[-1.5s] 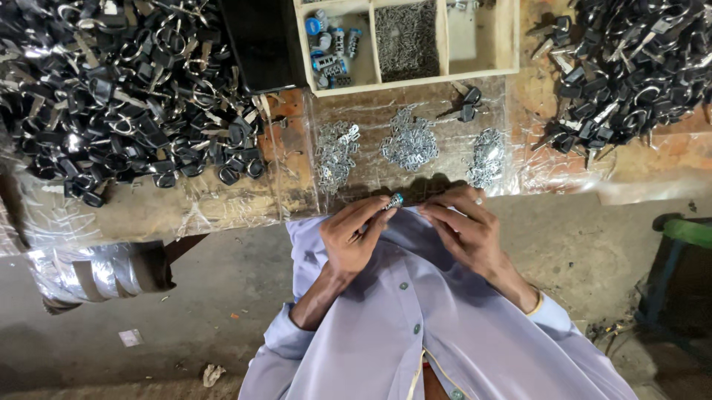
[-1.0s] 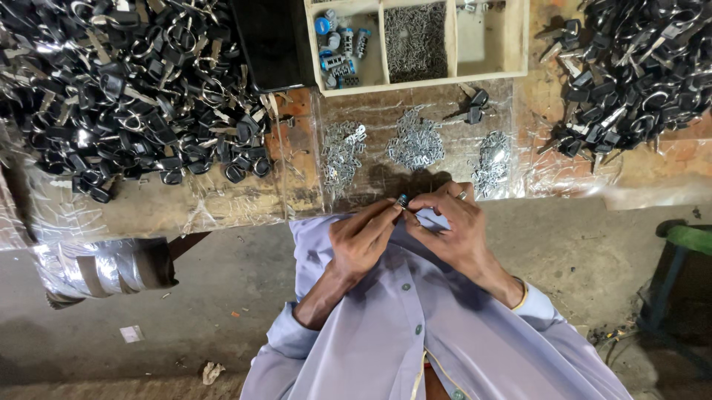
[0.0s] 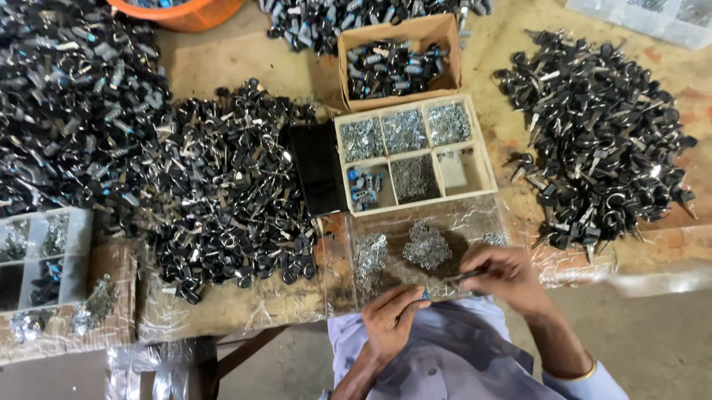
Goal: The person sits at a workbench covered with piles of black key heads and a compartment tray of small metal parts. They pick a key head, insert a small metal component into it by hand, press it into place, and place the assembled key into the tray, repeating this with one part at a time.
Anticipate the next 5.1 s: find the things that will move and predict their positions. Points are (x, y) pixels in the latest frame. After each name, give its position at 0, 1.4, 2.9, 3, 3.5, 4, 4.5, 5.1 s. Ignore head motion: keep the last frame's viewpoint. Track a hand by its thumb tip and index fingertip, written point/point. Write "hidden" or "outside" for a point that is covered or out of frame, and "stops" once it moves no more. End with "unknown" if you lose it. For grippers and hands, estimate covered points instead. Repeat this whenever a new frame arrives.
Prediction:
blue-capped lock cylinder: hidden hidden (369, 163) (369, 162) (373, 151) (373, 127) (375, 119) (370, 120)
pair of black-headed keys on a ring: hidden hidden (455, 196) (449, 193) (439, 179) (429, 164) (429, 164) hidden
left hand: (423, 296)/(420, 285) (402, 309)/(385, 293) (369, 169)/(367, 161) (369, 169)/(369, 158) (375, 160)/(371, 144) (373, 136)/(370, 122) (374, 129)/(369, 115) (372, 128)/(366, 114)
right hand: (464, 286)/(462, 269) (454, 122)/(449, 114) (449, 208)/(454, 197) (440, 201)/(443, 191) (388, 157)/(390, 150) (375, 113)/(377, 109) (382, 111)/(382, 108) (373, 108)/(367, 104)

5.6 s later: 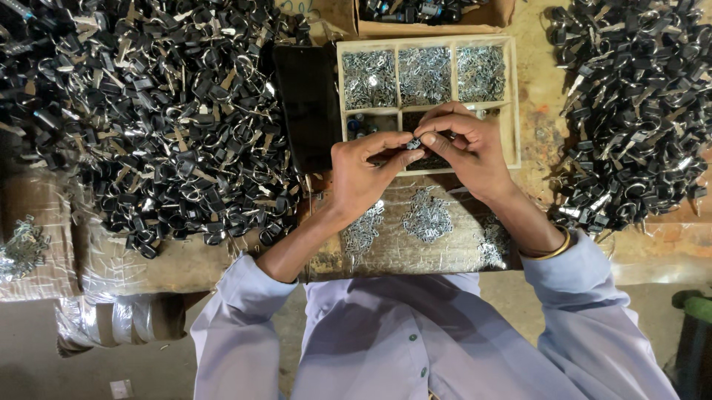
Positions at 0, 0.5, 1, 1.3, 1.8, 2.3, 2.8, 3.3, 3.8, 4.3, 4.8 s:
blue-capped lock cylinder: (413, 143) (411, 147) (413, 153) (413, 153) (414, 154) (424, 151) stops
right hand: (422, 136)/(416, 129) (423, 141)/(418, 132) (421, 150)/(420, 138) (421, 148)/(417, 140) (421, 152)/(418, 141) (432, 136)/(428, 131) (426, 139)/(426, 134) (430, 152)/(430, 138) (438, 148)/(436, 136) (433, 137)/(434, 130) (435, 143)/(435, 133)

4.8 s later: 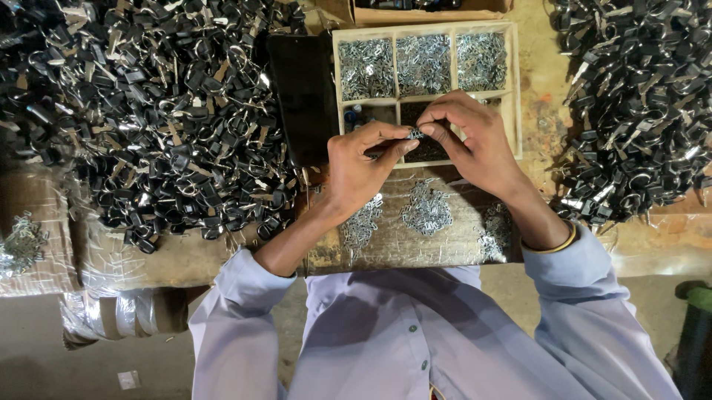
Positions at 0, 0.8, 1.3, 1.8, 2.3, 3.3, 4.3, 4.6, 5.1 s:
blue-capped lock cylinder: (416, 133) (416, 138) (416, 156) (425, 245) (397, 332) (406, 317) (401, 312) (399, 310) (407, 318)
left hand: (409, 144)/(405, 130) (409, 147)/(406, 134) (411, 162)/(407, 149) (413, 255)/(408, 245) (393, 341)/(383, 326) (403, 327)/(397, 315) (400, 321)/(392, 308) (399, 320)/(391, 306) (403, 329)/(398, 319)
right hand: (426, 130)/(426, 119) (425, 126)/(418, 123) (424, 152)/(416, 143) (488, 240)/(489, 229) (430, 327)/(436, 311) (428, 329)/(427, 322) (424, 327)/(438, 300) (436, 323)/(436, 315) (419, 333)/(422, 323)

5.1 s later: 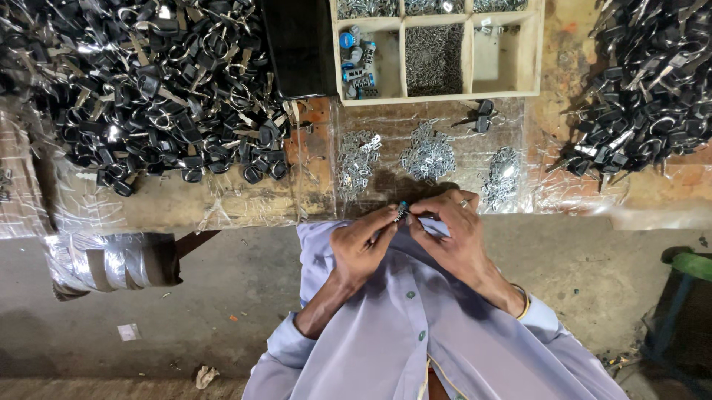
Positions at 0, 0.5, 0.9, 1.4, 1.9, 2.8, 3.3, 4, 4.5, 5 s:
blue-capped lock cylinder: (400, 211) (396, 211) (400, 209) (396, 206) (351, 207) (370, 207) (348, 218) (386, 212) (400, 206) (433, 213)
left hand: (396, 223)/(391, 211) (395, 222)/(386, 208) (399, 221)/(390, 206) (387, 221)/(385, 211) (350, 219)/(339, 208) (370, 217)/(360, 205) (347, 228)/(338, 218) (384, 224)/(375, 211) (390, 220)/(389, 210) (422, 224)/(422, 214)
right hand: (414, 223)/(417, 209) (424, 223)/(422, 210) (424, 214)/(418, 201) (401, 220)/(405, 205) (373, 209)/(380, 178) (385, 215)/(377, 203) (359, 227)/(357, 198) (410, 213)/(413, 204) (406, 220)/(414, 205) (437, 231)/(438, 219)

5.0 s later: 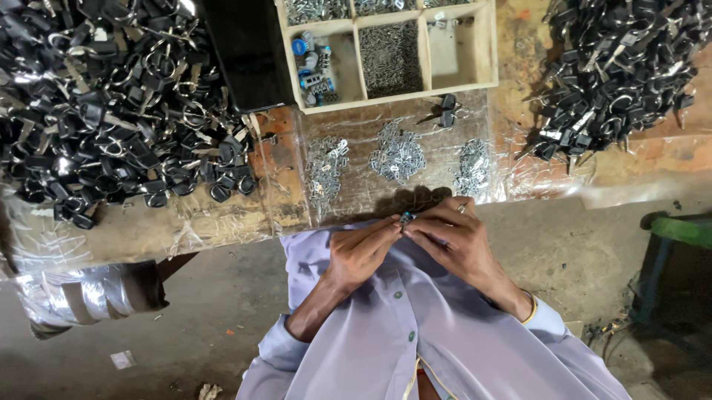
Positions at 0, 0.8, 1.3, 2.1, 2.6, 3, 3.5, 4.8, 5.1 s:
blue-capped lock cylinder: (405, 220) (380, 215) (381, 213) (368, 218) (368, 219) (368, 230) hidden hidden hidden
pair of black-headed keys on a ring: (445, 111) (445, 111) (445, 111) (470, 177) (421, 196) (408, 215) hidden hidden hidden
pair of black-headed keys on a ring: hidden hidden hidden hidden hidden hidden hidden (511, 93) (460, 114)
left hand: (396, 232)/(394, 223) (379, 228)/(369, 216) (371, 228)/(371, 221) (361, 221)/(361, 208) (362, 223)/(362, 210) (365, 236)/(358, 225) (354, 263)/(343, 251) (311, 68)/(300, 66) (322, 48)/(313, 35)
right hand: (411, 238)/(410, 226) (410, 221)/(410, 214) (387, 231)/(393, 213) (476, 169)/(479, 154) (417, 206)/(416, 189) (387, 236)/(379, 221) outside (531, 108)/(550, 102) (465, 115)/(482, 109)

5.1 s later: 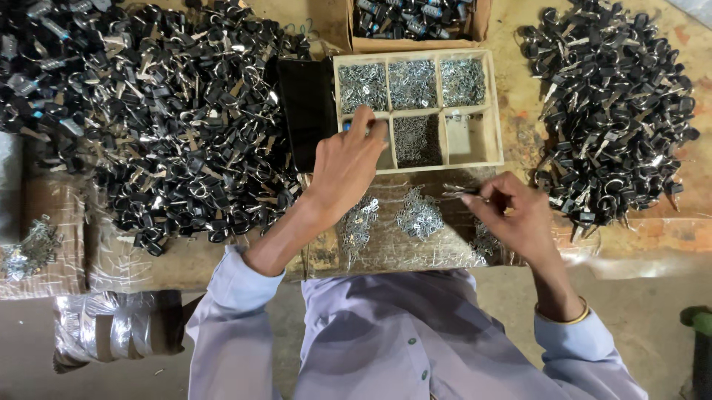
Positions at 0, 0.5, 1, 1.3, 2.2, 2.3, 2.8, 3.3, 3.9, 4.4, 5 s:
blue-capped lock cylinder: hidden (396, 126) (390, 87) (392, 72) (395, 75) (396, 77) (392, 83) stops
pair of black-headed keys on a ring: (473, 193) (469, 175) (469, 175) (469, 175) (469, 175) (469, 175) hidden hidden hidden hidden hidden
left hand: (377, 148)/(372, 140) (397, 133)/(400, 115) (390, 97)/(389, 79) (390, 84)/(389, 68) (392, 88)/(389, 73) (392, 89)/(390, 74) (389, 90)/(387, 76) stops
right hand: (472, 195)/(484, 192) (443, 150)/(445, 140) (412, 91)/(411, 82) (412, 72)/(410, 62) (406, 72)/(406, 60) (408, 71)/(407, 60) (400, 79)/(394, 71) (399, 82)/(394, 72) (412, 78)/(407, 69) (400, 89)/(394, 84) (406, 87)/(399, 76)

